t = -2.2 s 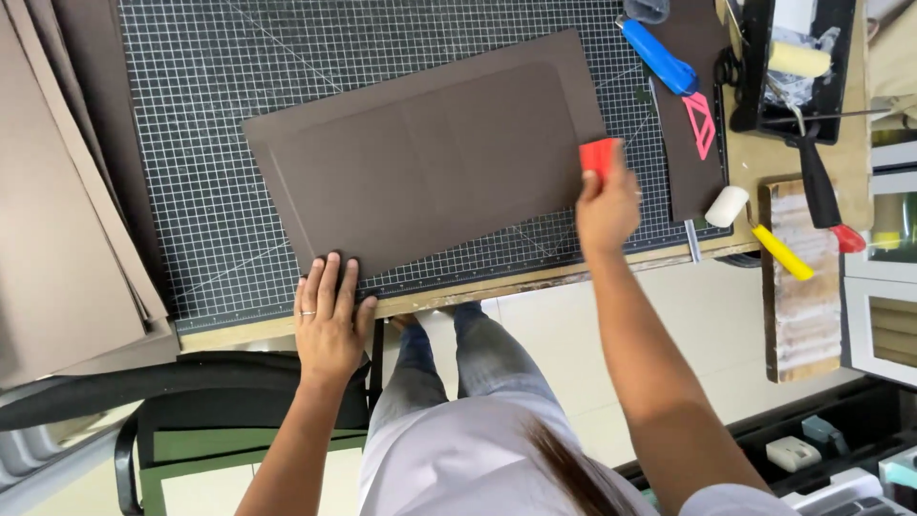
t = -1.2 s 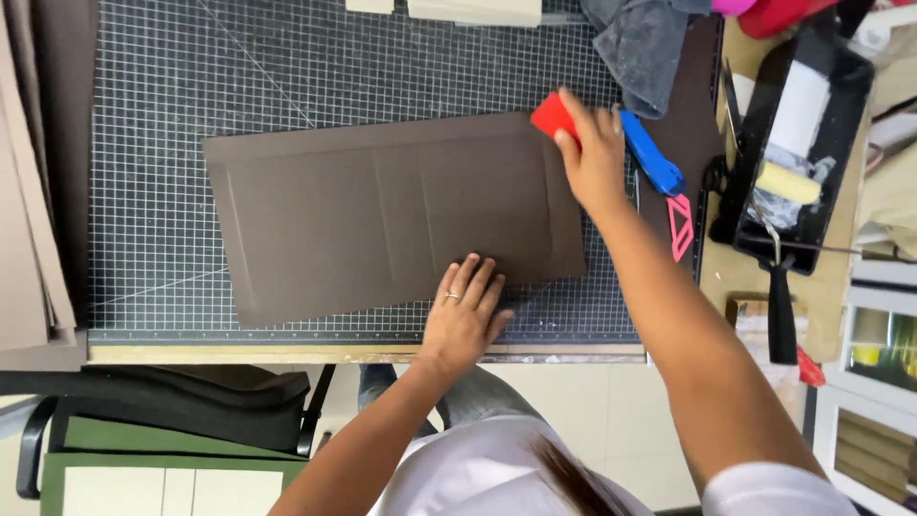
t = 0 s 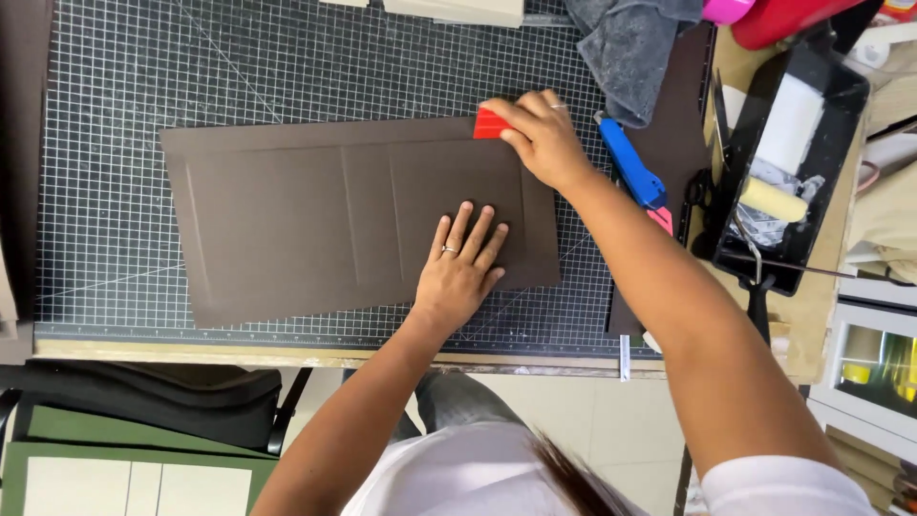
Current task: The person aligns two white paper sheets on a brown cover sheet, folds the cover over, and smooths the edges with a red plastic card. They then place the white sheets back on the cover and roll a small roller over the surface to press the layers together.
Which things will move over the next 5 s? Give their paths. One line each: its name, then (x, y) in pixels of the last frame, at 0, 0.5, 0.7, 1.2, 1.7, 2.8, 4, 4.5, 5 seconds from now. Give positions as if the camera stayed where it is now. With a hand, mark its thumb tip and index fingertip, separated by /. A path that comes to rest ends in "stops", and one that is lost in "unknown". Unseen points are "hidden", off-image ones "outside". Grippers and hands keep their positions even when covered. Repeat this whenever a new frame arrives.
red plastic scraper card: (491, 123) (541, 173) (539, 168) (537, 155) (528, 128) (386, 109) (229, 125) (271, 152) (224, 140)
left hand: (504, 266)/(506, 223) (511, 224)/(510, 179) (511, 226)/(510, 180) (510, 224)/(509, 180) (463, 242)/(452, 195) (357, 238)/(325, 188) (283, 250)/(239, 201) (320, 213)/(274, 169) (313, 213)/(269, 168)
right hand: (506, 123)/(490, 100) (533, 188)/(550, 196) (527, 178)/(544, 184) (523, 169)/(541, 177) (533, 133)/(527, 102) (369, 129)/(347, 92) (192, 148)/(161, 114) (211, 154)/(179, 152) (170, 139)/(149, 150)

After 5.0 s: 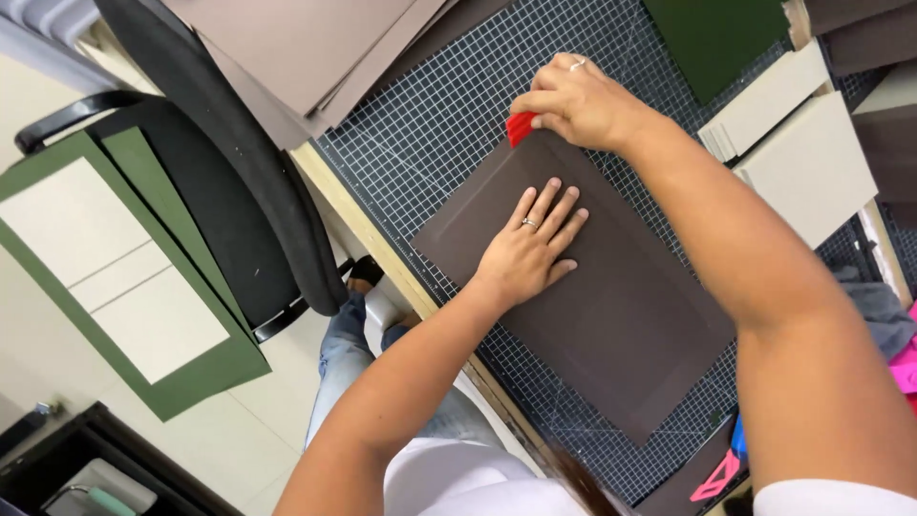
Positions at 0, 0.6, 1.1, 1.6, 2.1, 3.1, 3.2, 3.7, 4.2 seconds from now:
brown cover with glued-in boards: (590, 275) (590, 275) (590, 275) (590, 275) (588, 277) (308, 279) (224, 288) (108, 224) (108, 224)
red plastic scraper card: (520, 128) (473, 184) (465, 189) (739, 422) (728, 439) stops
left hand: (578, 263)/(586, 209) (576, 264)/(583, 216) (544, 270)/(552, 219) (458, 314)/(442, 260) (432, 366)/(398, 313) (136, 446)/(146, 391) (7, 454)/(29, 391) outside (259, 123)/(253, 78)
right hand: (536, 119)/(517, 112) (482, 169)/(464, 171) (485, 201)/(481, 177) (733, 421)/(764, 422) (659, 293)/(689, 270) (505, 423)/(528, 398) (442, 419)/(466, 387) (358, 443)/(385, 402) (347, 486)/(378, 444)

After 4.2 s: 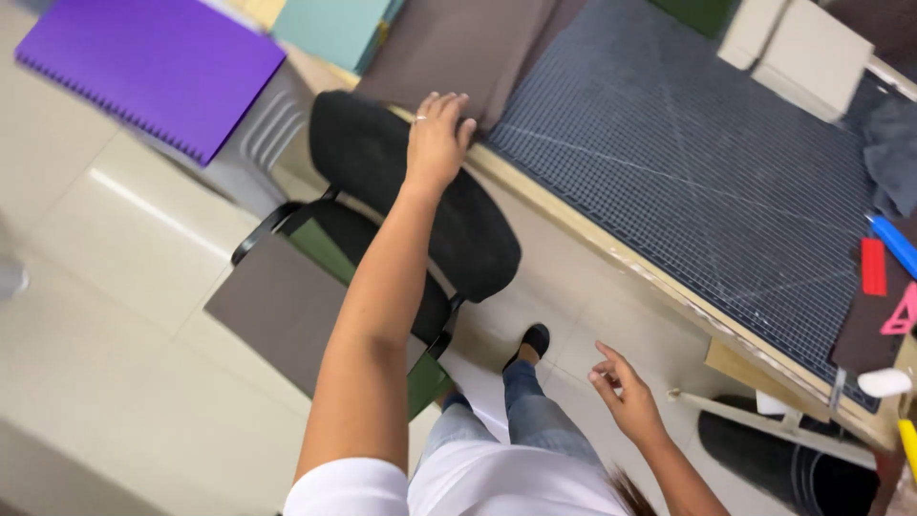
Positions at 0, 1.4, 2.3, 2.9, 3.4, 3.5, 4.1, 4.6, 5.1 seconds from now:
plain brown cover sheet: (451, 50) (729, 183) (726, 145) (684, 144) (676, 162) (681, 159) (678, 200) stops
white square board: (817, 54) (817, 54) (817, 54) (817, 54) (817, 54) (817, 54) (817, 54) (817, 54) (834, 35)
left hand: (469, 124)/(461, 99) (730, 216)/(797, 200) (705, 17)/outside (764, 217)/(792, 153) (787, 158)/(763, 133) (793, 164)/(772, 136) (704, 181)/(713, 138) (764, 76)/(769, 54) (790, 38)/(787, 34)
right hand: (594, 375)/(598, 345) (776, 215)/(782, 209) (891, 190)/(900, 194) (804, 217)/(794, 224) (855, 223)/(844, 221) (851, 222)/(829, 224) (795, 258)/(815, 267) (833, 120)/(848, 122) (828, 103)/(838, 100)

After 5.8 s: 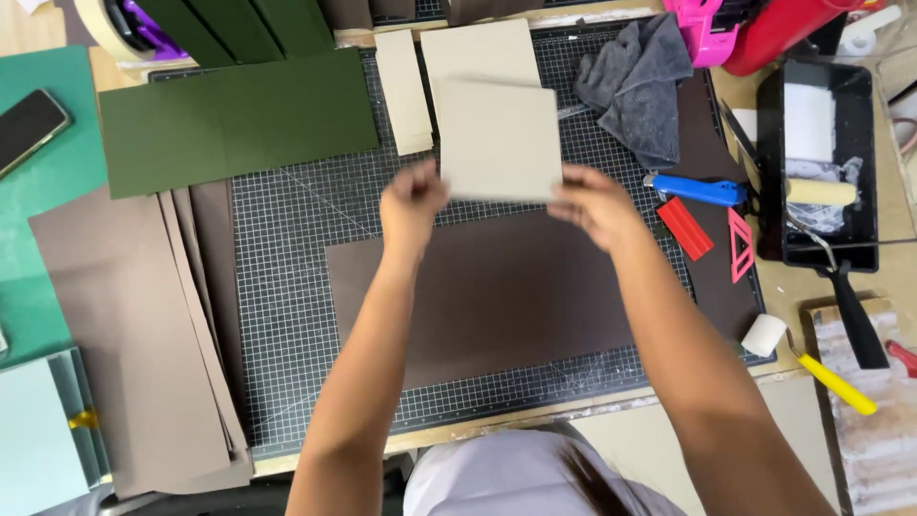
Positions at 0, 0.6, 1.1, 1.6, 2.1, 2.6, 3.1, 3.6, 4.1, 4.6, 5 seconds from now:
white square board: (499, 140) (486, 310) (402, 314) (414, 308) stops
white square board: hidden (493, 314) (563, 291) (556, 292) stops
narrow white spine strip: (403, 89) (403, 89) (403, 89) (403, 89) (400, 76) (402, 81) (403, 82) (476, 286) (486, 296) stops
left hand: (442, 188)/(432, 170) (437, 352)/(429, 339) (367, 365)/(357, 358) (418, 187)/(403, 176) (424, 123)/(396, 105) (431, 123)/(388, 106) (406, 130)/(379, 102) (475, 326)/(460, 323) (451, 339)/(434, 320) (403, 349)/(361, 317) (404, 354)/(365, 320)
right hand: (554, 189)/(558, 172) (543, 346)/(542, 319) (614, 326)/(616, 310) (601, 325)/(614, 310) (600, 317)/(608, 304) (600, 318)/(608, 306) (600, 316)/(609, 304) (603, 322)/(612, 306) (606, 321)/(616, 303) stops

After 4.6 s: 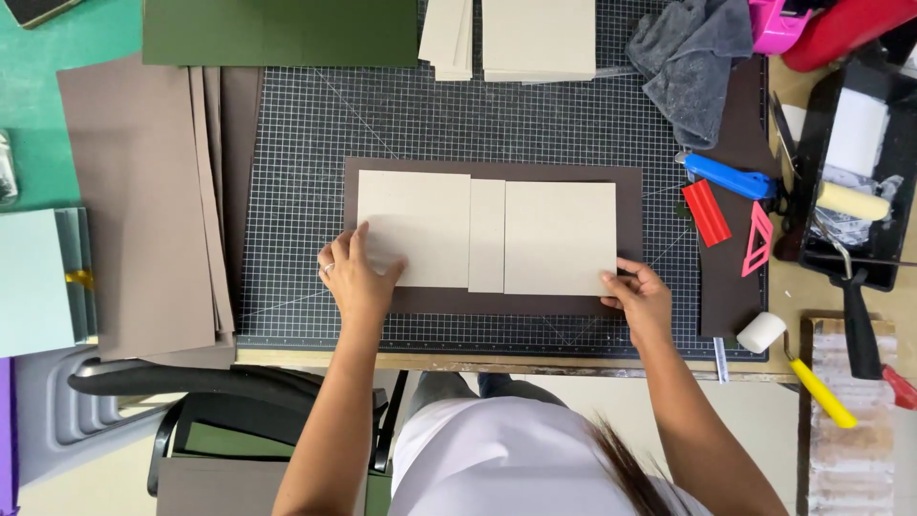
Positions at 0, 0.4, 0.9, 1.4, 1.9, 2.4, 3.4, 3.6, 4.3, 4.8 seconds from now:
glue roller with black handle: (848, 267) (848, 267) (848, 267) (848, 267) (848, 267) (848, 267) (848, 267) (850, 261) (913, 214) outside
left hand: (399, 268)/(365, 228) (399, 274)/(368, 231) (394, 267)/(366, 232) (362, 261)/(353, 238) (372, 256)/(363, 234) (372, 254)/(364, 232) (443, 239)/(431, 209) (628, 254)/(646, 233) (804, 277)/(811, 275) (805, 275)/(810, 277)
right hand: (604, 277)/(616, 262) (606, 278)/(618, 261) (604, 277)/(617, 261) (608, 278)/(621, 261) (612, 276)/(625, 260) (613, 275)/(625, 258) (779, 277)/(819, 263) (826, 317)/(869, 287) outside outside

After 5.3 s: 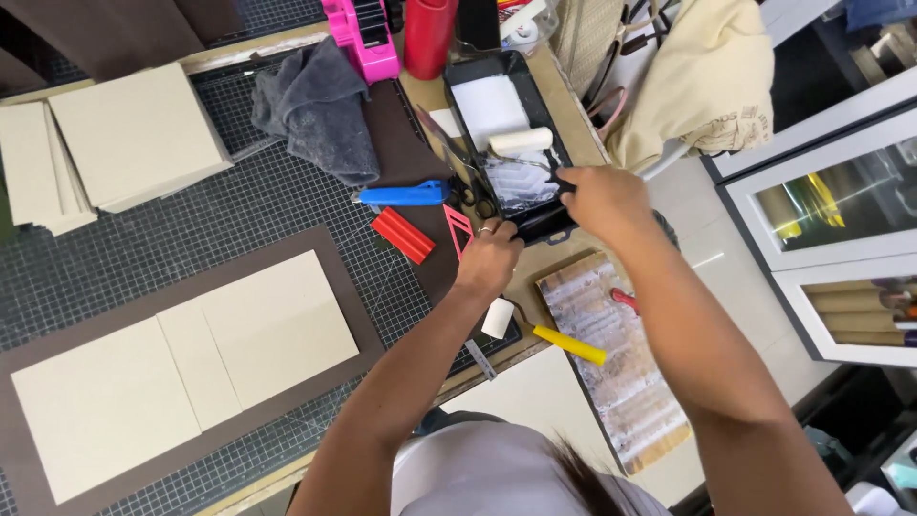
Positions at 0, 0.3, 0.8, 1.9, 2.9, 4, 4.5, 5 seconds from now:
glue roller with black handle: (545, 166) (547, 167) (557, 202) (356, 290) (335, 283) (219, 336) (179, 353) (102, 390)
left hand: (508, 251)/(514, 252) (510, 247)/(513, 251) (515, 247)/(518, 252) (228, 416)/(175, 417) stops
right hand: (573, 198)/(562, 183) (574, 200)/(568, 189) (584, 213)/(579, 201) (412, 275)/(376, 277) (378, 272)/(351, 274) (268, 314)/(236, 322) (222, 335)/(189, 339) (144, 376)/(117, 376)

